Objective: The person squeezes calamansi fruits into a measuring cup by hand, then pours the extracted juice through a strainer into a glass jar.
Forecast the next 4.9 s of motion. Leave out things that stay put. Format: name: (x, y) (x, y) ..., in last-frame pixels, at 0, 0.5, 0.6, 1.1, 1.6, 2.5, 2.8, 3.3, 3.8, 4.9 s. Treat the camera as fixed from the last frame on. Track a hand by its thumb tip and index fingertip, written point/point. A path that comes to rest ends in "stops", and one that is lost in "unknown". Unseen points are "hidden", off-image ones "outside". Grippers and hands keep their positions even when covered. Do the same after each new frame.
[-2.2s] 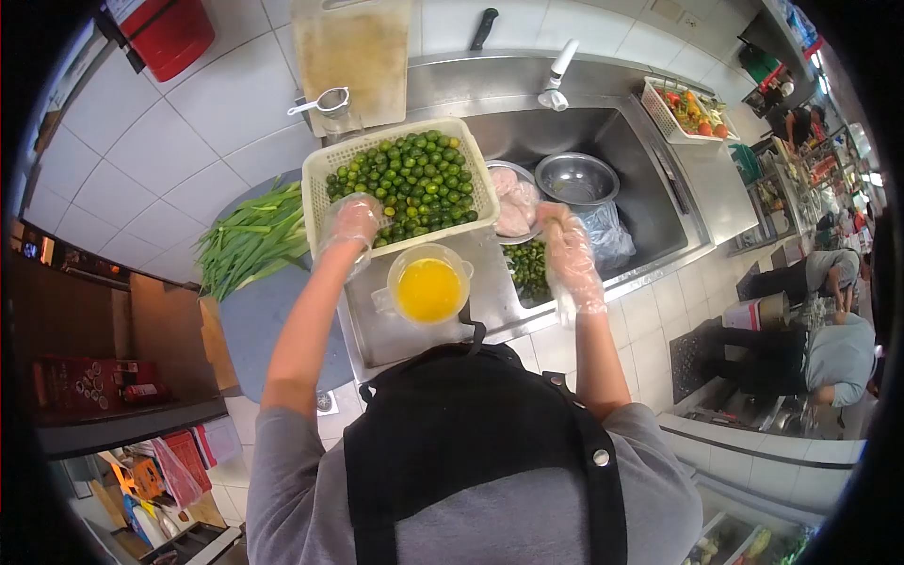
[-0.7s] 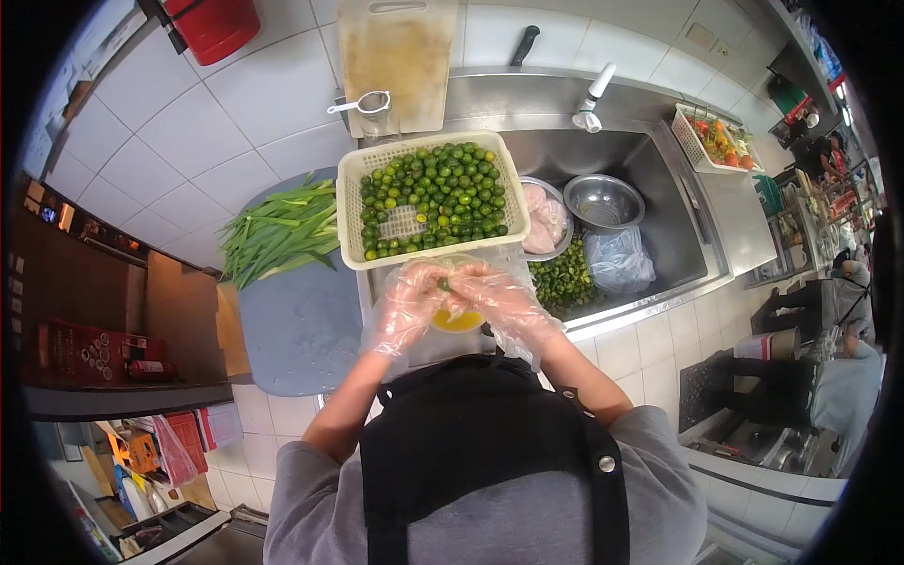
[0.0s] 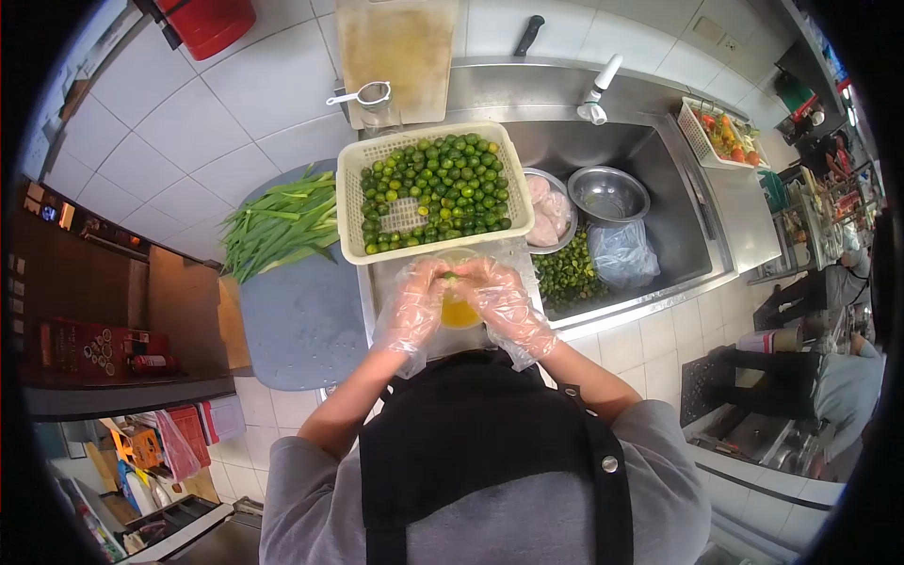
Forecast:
green calamansi fruit: hidden hidden hidden hidden hidden hidden hidden hidden (391, 212) (449, 280)
left hand: (443, 280)/(442, 263) (440, 285)/(445, 267) (441, 282)/(446, 264) (447, 283)/(449, 269) (442, 282)/(442, 271) (386, 217)/(382, 217) (380, 200)/(382, 196) (387, 208)/(389, 204) (401, 222)/(389, 199) (446, 285)/(441, 252)

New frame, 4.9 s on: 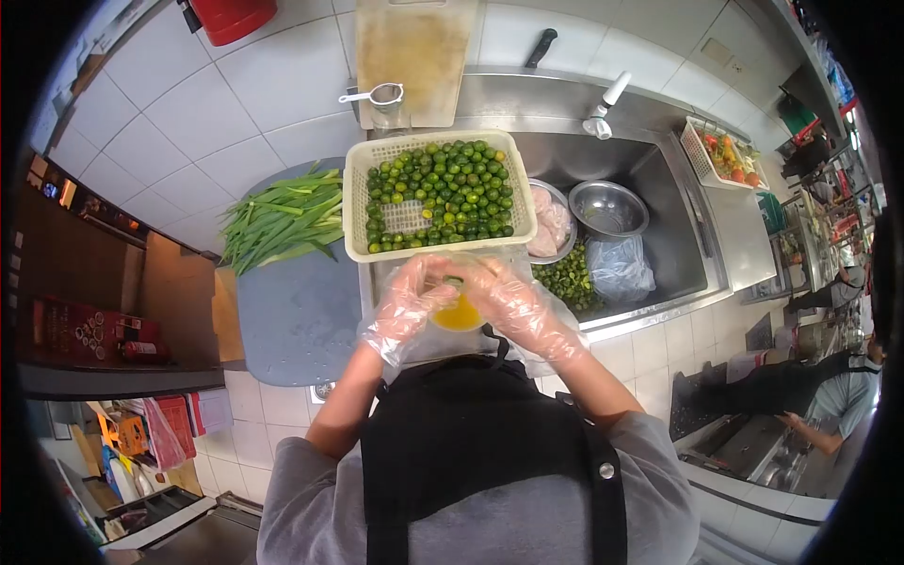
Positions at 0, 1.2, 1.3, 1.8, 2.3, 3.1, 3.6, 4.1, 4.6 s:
left hand: (449, 286)/(446, 254) (443, 297)/(445, 267) (442, 296)/(444, 267) (451, 296)/(449, 279) (457, 284)/(456, 276) (444, 300)/(454, 289) (449, 296)/(451, 291) (449, 289)/(449, 281) (457, 296)/(452, 291)
right hand: (475, 287)/(458, 260) (459, 288)/(456, 275) (457, 294)/(453, 273) (456, 304)/(457, 284) (462, 297)/(466, 282) (471, 302)/(467, 296) (468, 305)/(471, 304) (461, 302)/(466, 294) (464, 296)/(465, 289)

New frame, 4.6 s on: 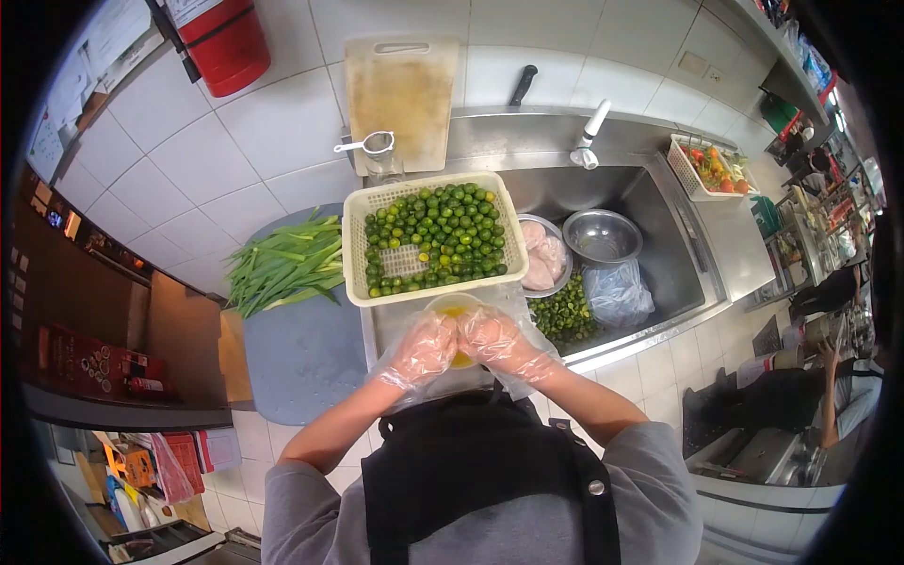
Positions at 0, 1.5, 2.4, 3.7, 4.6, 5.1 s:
green calamansi fruit: hidden hidden (437, 246) (453, 320) hidden hidden
left hand: (453, 335)/(449, 330) (411, 273)/(414, 282) (440, 252)/(439, 233) (449, 326)/(445, 316) stops
right hand: (460, 334)/(461, 328) (460, 323)/(452, 314) (578, 287)/(581, 265) (460, 328)/(455, 315) (458, 319)/(457, 312) (456, 328)/(452, 324)

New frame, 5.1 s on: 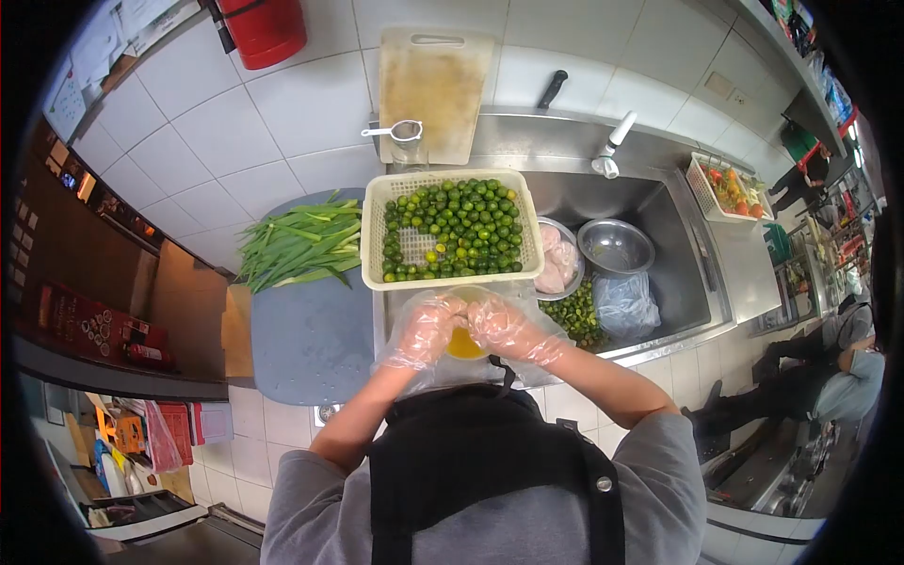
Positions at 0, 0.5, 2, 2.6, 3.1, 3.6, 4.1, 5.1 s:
left hand: (459, 315)/(464, 306) (465, 324)/(469, 314) (470, 303)/(474, 279) (465, 318)/(470, 308) (460, 312)/(465, 294) (453, 315)/(464, 305) (464, 306)/(470, 298) (425, 261)/(427, 255)
right hand: (470, 319)/(466, 314) (480, 330)/(476, 322) (476, 289)/(466, 292) (473, 325)/(470, 302) (473, 311)/(470, 294) (474, 308)/(476, 308) (482, 306)/(479, 304) (587, 303)/(592, 288)

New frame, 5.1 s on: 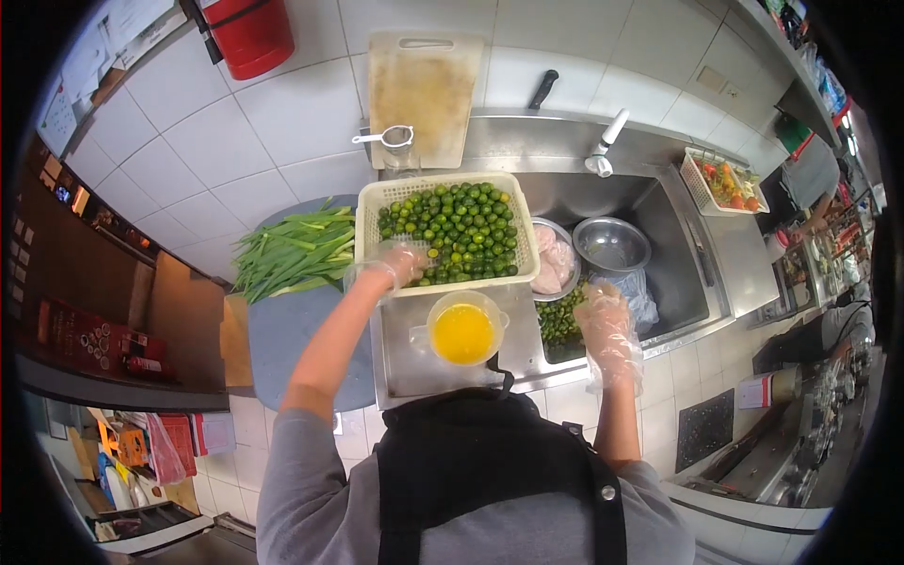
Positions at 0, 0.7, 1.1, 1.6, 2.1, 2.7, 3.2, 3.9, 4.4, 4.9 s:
yellow-green calamansi fruit: hidden hidden (465, 264) hidden hidden (463, 317) hidden hidden hidden hidden
left hand: (420, 267)/(422, 262) (420, 275)/(418, 269) (475, 275)/(470, 258) (474, 315)/(482, 289) (462, 326)/(468, 308) (423, 270)/(428, 260) (422, 282)/(432, 276) (465, 304)/(481, 287) (459, 320)/(463, 302) (461, 318)/(465, 308)
right hand: (584, 306)/(588, 290) (499, 302)/(497, 281) (497, 271)/(486, 265) (474, 310)/(466, 299) (468, 319)/(463, 318) (473, 324)/(469, 312) (468, 317)/(464, 308) (482, 288)/(474, 291) (470, 316)/(468, 309) (472, 322)/(466, 309)

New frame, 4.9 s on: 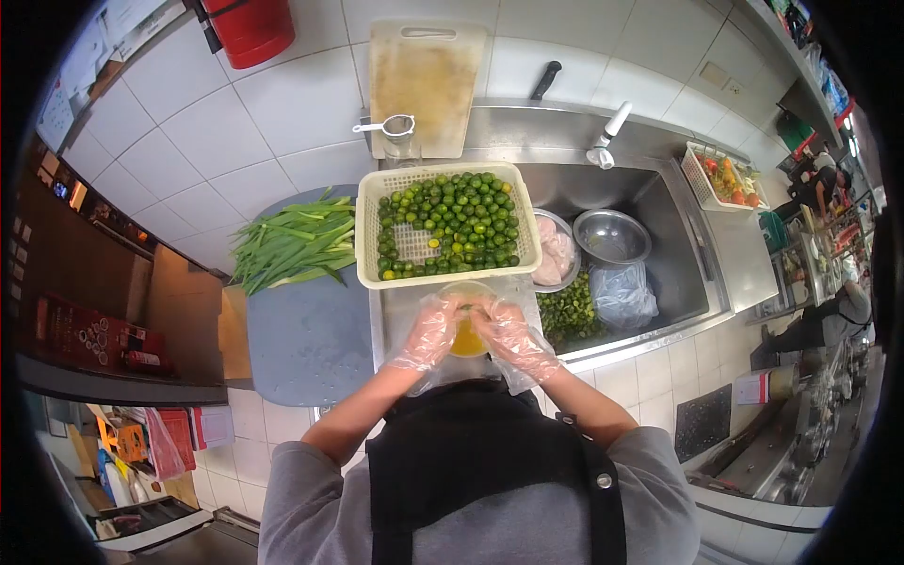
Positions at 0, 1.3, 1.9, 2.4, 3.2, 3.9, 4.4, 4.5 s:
green calamansi fruit: (466, 307) (518, 289) hidden hidden hidden hidden hidden hidden
green calamansi fruit: hidden hidden (471, 295) (470, 297) (469, 299) (538, 289) (585, 282) (594, 281)
left hand: (463, 308)/(467, 299) (397, 262)/(397, 253) (465, 292)/(473, 282) (466, 312)/(472, 296) (460, 299)/(464, 288) (456, 306)/(457, 300) (425, 247)/(431, 238) (428, 250)/(434, 238)
right hand: (474, 312)/(468, 299) (524, 297)/(524, 293) (483, 279)/(465, 288) (469, 305)/(468, 297) (482, 311)/(477, 302) (468, 316)/(470, 310) (539, 296)/(532, 286) (585, 291)/(584, 283)

